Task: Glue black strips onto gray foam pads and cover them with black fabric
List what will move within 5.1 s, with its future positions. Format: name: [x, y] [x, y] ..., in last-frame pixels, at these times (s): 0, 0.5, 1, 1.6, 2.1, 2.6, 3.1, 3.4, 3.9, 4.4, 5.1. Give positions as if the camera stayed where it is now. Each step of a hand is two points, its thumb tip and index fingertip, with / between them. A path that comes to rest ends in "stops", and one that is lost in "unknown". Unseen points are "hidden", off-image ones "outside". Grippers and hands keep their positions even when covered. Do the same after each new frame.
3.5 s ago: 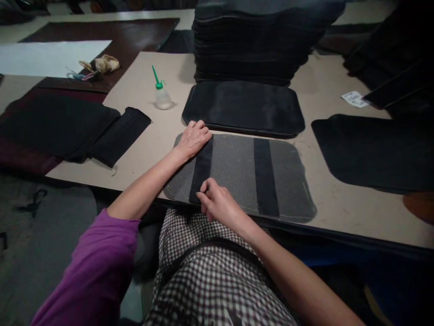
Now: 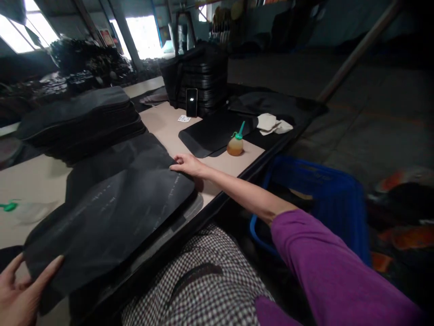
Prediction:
black fabric sheet with printed lettering: [112, 222] [146, 223] [154, 222] [152, 223] [148, 218] [149, 216] [148, 213] stops
right hand: [172, 168]/[174, 165] [180, 183]/[178, 184] [184, 184]/[183, 183] [179, 183]/[179, 183] [181, 186]/[181, 183] [180, 187]/[180, 185] [178, 185]/[178, 184] [179, 185]/[179, 183] [180, 183]/[179, 182] stops

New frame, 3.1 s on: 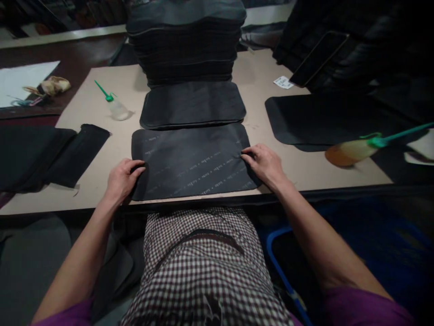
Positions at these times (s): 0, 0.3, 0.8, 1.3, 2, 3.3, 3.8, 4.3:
left hand: [144, 168]/[144, 165] [144, 168]/[144, 164] [145, 168]/[145, 164] [146, 169]/[145, 164] [147, 169]/[145, 164] [145, 170]/[143, 159] [167, 171]/[163, 151] [172, 168]/[174, 153]
right hand: [244, 155]/[243, 153] [244, 155]/[243, 153] [247, 154]/[245, 152] [247, 154]/[245, 151] [248, 154]/[246, 151] [246, 163]/[242, 159] [248, 165]/[240, 159] [255, 154]/[249, 151]

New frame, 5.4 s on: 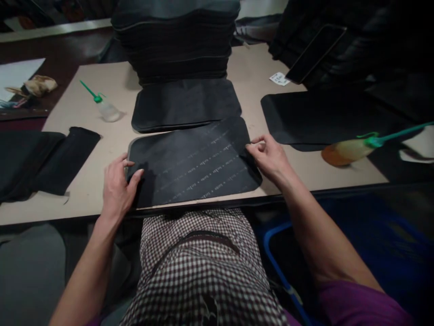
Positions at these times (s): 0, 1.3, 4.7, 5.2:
black fabric sheet with printed lettering: [193, 164] [197, 166] [208, 163] [212, 162]
left hand: [142, 172]/[135, 166] [130, 180]/[126, 181] unknown
right hand: [248, 148]/[253, 145] [242, 155]/[247, 153] [252, 159]/[257, 159] [253, 161]/[260, 157]

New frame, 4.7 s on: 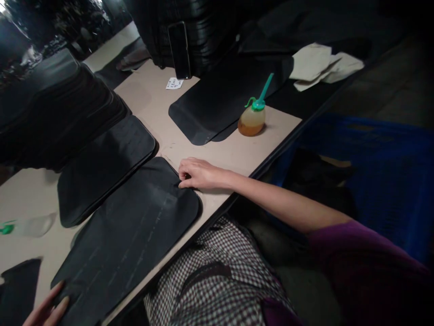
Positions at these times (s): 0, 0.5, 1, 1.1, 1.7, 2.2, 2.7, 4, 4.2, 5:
black fabric sheet with printed lettering: [129, 237] [129, 236] [130, 235] [134, 234] [149, 225] [149, 228] [156, 223] [147, 222] [147, 216] [155, 224]
right hand: [181, 186]/[185, 183] [182, 187]/[184, 181] [181, 185]/[180, 185] [177, 188]/[172, 183] [168, 199]/[162, 185] [170, 199]/[162, 185] [171, 199]/[162, 185] [164, 192]/[165, 181] [153, 185]/[152, 170] [154, 180]/[155, 167]

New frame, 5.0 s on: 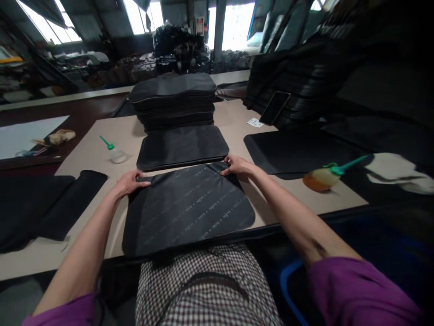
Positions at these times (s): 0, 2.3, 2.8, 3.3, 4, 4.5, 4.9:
black fabric sheet with printed lettering: [189, 208] [183, 147] stops
plain black rounded panel: [27, 206] outside outside [167, 230] [195, 212] [179, 210] [179, 210]
amber glue bottle with green nozzle: [321, 179] [321, 179] [321, 179] [321, 179] [321, 179] [266, 185] [221, 190]

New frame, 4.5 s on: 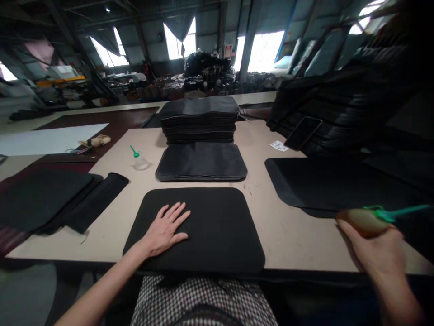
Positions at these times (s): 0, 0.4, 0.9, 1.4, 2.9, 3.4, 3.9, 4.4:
amber glue bottle with green nozzle: [281, 223] [220, 221] [151, 219] [119, 233] [256, 199] [296, 235] [300, 276] [202, 259]
left hand: [187, 235]/[191, 213] [185, 233]/[189, 211] [186, 247]/[187, 221] [183, 242]/[185, 223] [187, 244]/[190, 221] [187, 243]/[190, 222] [187, 244]/[189, 219] [156, 228]/[164, 204]

